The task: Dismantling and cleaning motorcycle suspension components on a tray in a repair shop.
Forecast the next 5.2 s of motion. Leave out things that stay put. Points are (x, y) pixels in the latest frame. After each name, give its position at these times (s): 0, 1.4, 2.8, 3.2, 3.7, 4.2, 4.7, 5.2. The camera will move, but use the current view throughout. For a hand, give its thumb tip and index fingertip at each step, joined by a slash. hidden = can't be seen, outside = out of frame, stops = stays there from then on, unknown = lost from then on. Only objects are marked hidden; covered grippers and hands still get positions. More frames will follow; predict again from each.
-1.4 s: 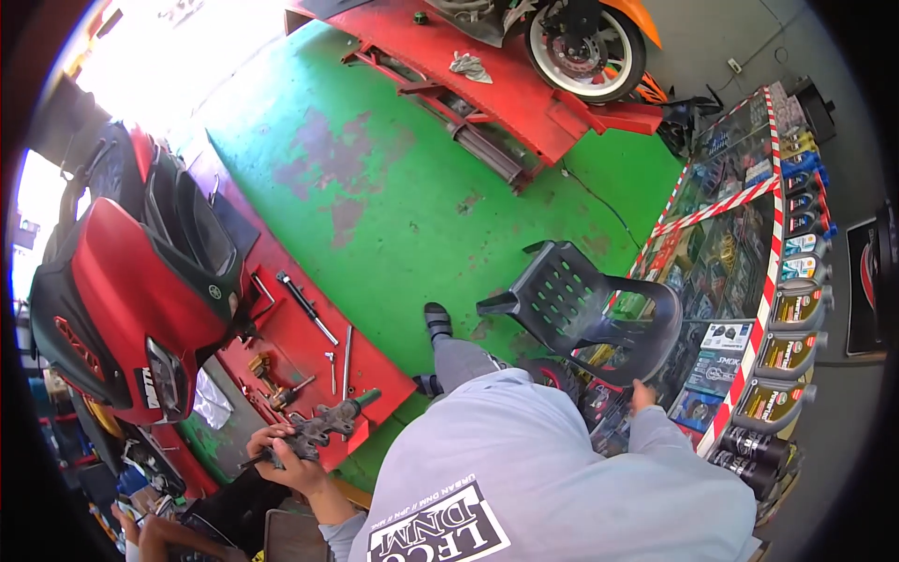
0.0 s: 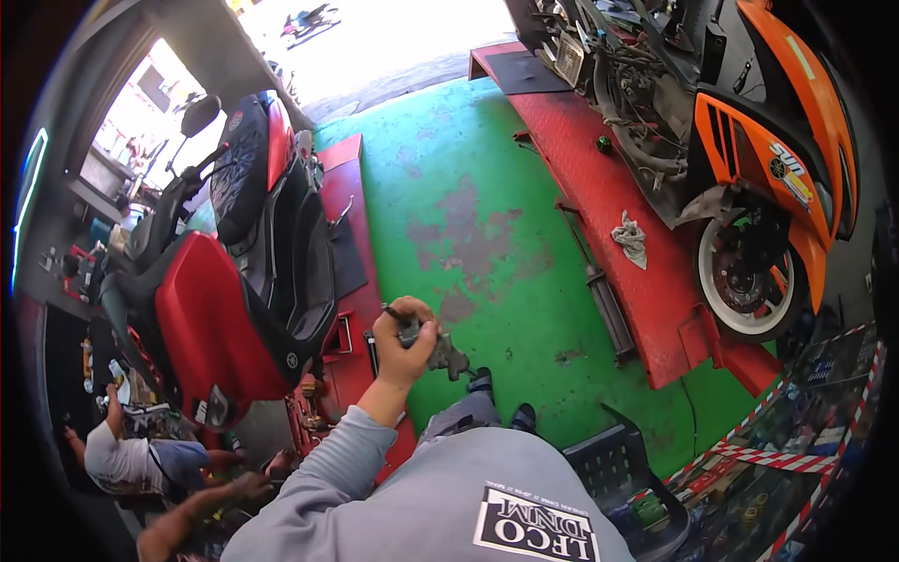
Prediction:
grey metal fork tube with hex key: (435, 348) (350, 248) (327, 88) (322, 97) (315, 103) (328, 108) (302, 110) (267, 127)
left hand: (428, 324)/(425, 320) (336, 238)/(331, 243) (325, 83)/(323, 85) (322, 91)/(319, 95) (315, 96)/(313, 104) (322, 107)/(325, 111) (293, 112)/(298, 114) (254, 138)/(259, 138)
right hand: (634, 512)/(624, 508) (587, 267)/(585, 264) (499, 88)/(502, 90) (445, 56)/(445, 58) (398, 48)/(399, 51) (354, 45)/(357, 48) (295, 85)/(296, 89) (247, 118)/(247, 121)

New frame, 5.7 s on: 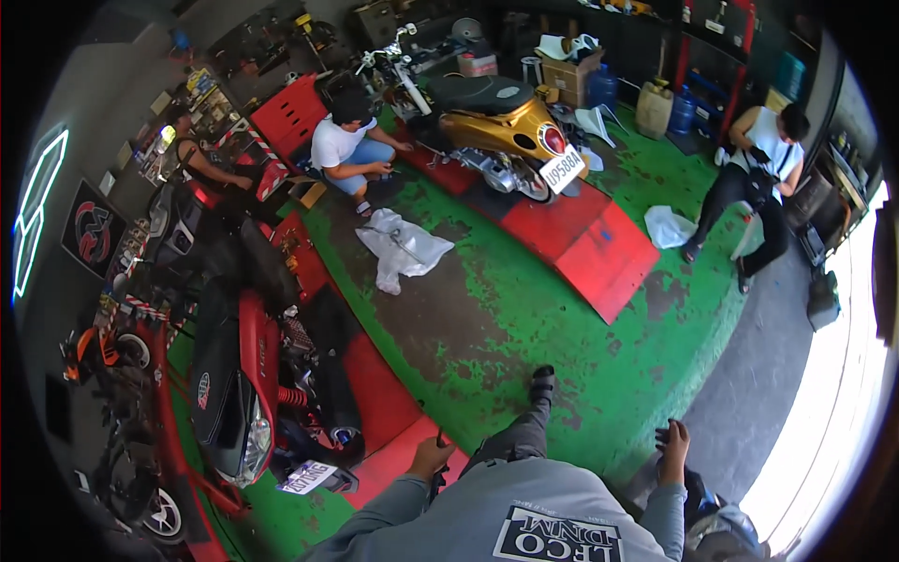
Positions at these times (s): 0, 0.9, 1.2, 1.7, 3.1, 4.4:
grey metal fork tube with hex key: (438, 466) (536, 302) (576, 297) (579, 355) (580, 515) hidden
left hand: (452, 446)/(444, 451) (536, 261)/(524, 262) (571, 270)/(566, 278) (565, 328)/(561, 335) (535, 536)/(537, 540) outside
right hand: (671, 424)/(665, 421) (696, 334)/(692, 338) (710, 297)/(705, 302) (696, 267)/(693, 272) (553, 315)/(556, 316) (572, 437)/(579, 440)

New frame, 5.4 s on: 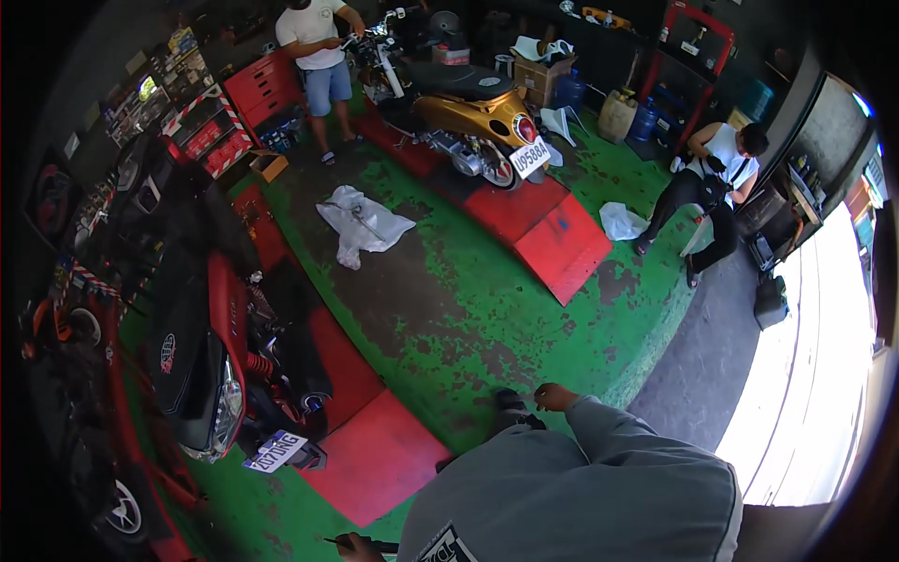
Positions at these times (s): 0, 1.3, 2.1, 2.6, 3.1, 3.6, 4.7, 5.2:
grey metal fork tube with hex key: (377, 547) (456, 505) (412, 520) (394, 547) outside outside outside hidden
left hand: (352, 534)/(355, 536) (415, 487)/(413, 493) (406, 511)/(405, 514) (382, 504)/(383, 505) (371, 552)/(376, 553) outside unknown
right hand: (536, 396)/(537, 396) (584, 354)/(581, 356) (558, 356)/(559, 363) (556, 368)/(556, 373) (553, 357)/(555, 360) (496, 369)/(499, 369) (263, 491)/(268, 490) (272, 524)/(276, 521)

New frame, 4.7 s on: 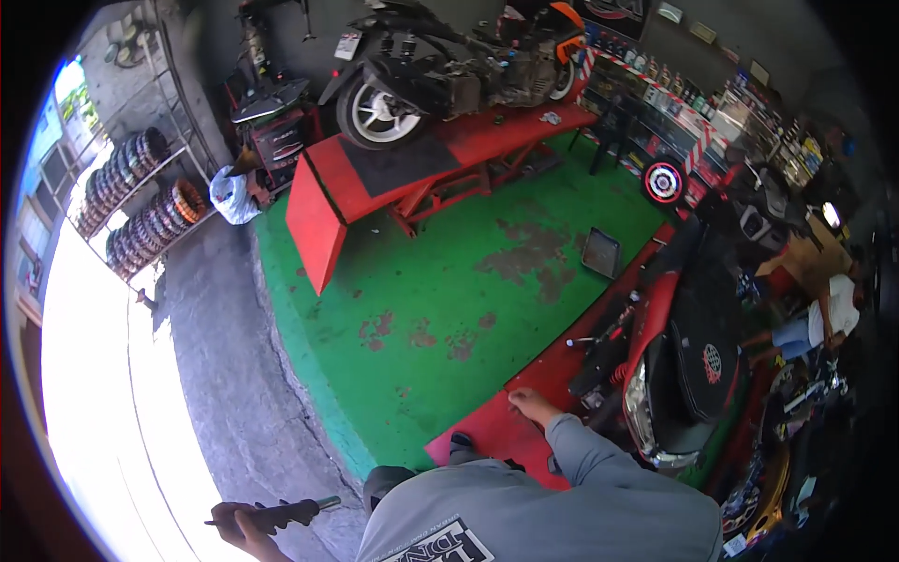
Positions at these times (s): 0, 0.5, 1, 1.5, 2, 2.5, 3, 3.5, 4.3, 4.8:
grey metal fork tube with hex key: (274, 516) (204, 431) (163, 308) (165, 216) (208, 121) (236, 50) (296, 43) (338, 38) (388, 58) (408, 65)
left hand: (238, 510)/(236, 506) (190, 422)/(187, 421) (152, 306)/(151, 306) (155, 213)/(154, 214) (207, 121)/(207, 120) (221, 49)/(224, 47) (283, 40)/(285, 39) (335, 37)/(335, 35) (381, 45)/(379, 48) (404, 45)/(401, 50)
right hand: (511, 398)/(510, 401) (448, 382)/(449, 383) (406, 330)/(411, 337) (307, 181)/(309, 185) (305, 178)/(308, 182) (308, 189)/(312, 190) (350, 133)/(351, 134) (394, 101)/(395, 106) (411, 121)/(424, 131) (419, 122)/(420, 129)

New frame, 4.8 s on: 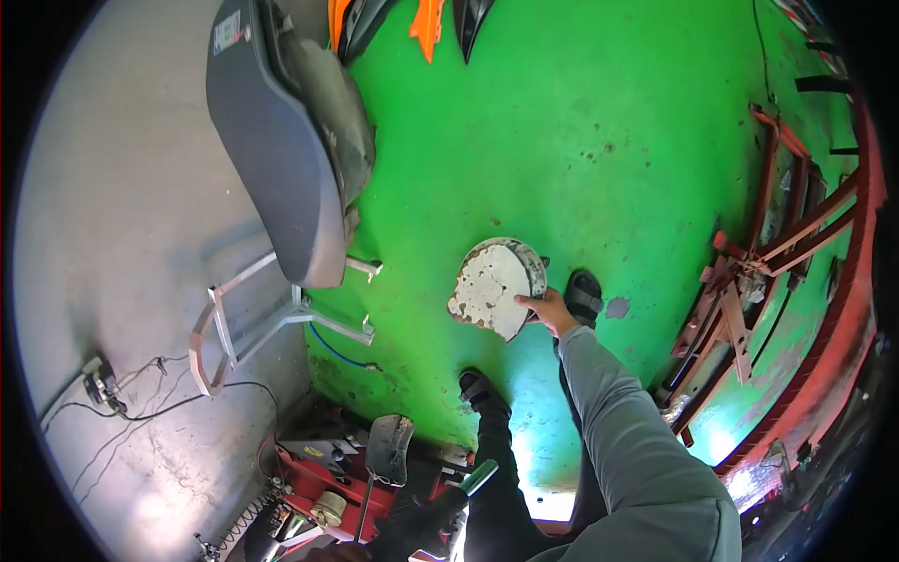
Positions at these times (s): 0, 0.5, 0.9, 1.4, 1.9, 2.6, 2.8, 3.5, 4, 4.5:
small stool with chipped white seat: (497, 287) (714, 250) hidden hidden hidden hidden hidden hidden hidden hidden
right hand: (517, 298)/(524, 288) (702, 263)/(696, 253) unknown

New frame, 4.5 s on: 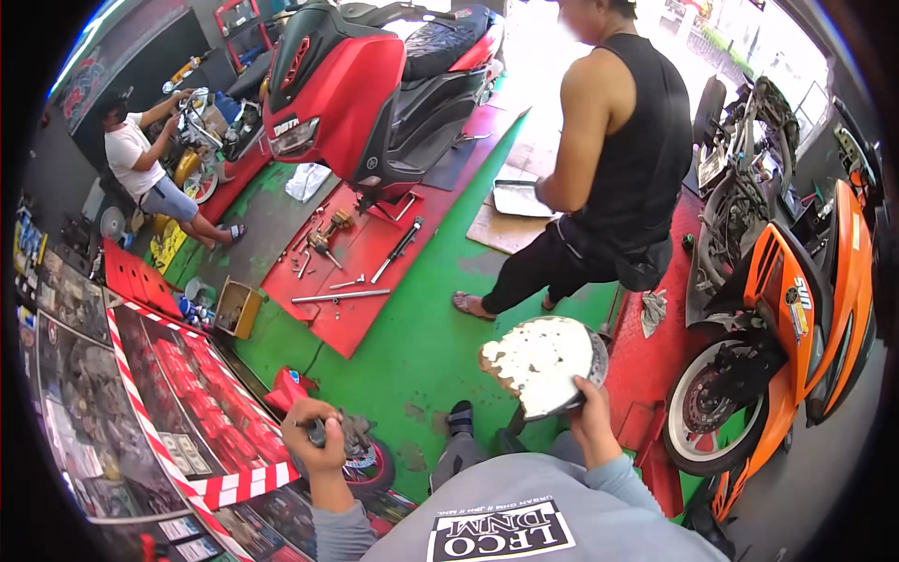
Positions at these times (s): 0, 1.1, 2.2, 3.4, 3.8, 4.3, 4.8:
grey metal fork tube with hex key: (341, 436) (358, 241) (496, 114) (507, 181) (509, 186) (534, 206) (547, 208)
small stool with chipped white seat: (545, 365) (502, 235) (530, 242) hidden hidden hidden hidden
left hand: (329, 420)/(328, 421) (327, 239)/(321, 239) (493, 109)/(488, 112) (503, 178)/(500, 178) (511, 175)/(511, 175) (543, 198)/(541, 198) (555, 211)/(551, 204)
right hand: (579, 378)/(574, 364) (527, 242)/(520, 242) (540, 243)/(539, 245) (501, 308)/(500, 312) (521, 247)/(522, 242) (550, 210)/(550, 201) (549, 205)/(549, 198)

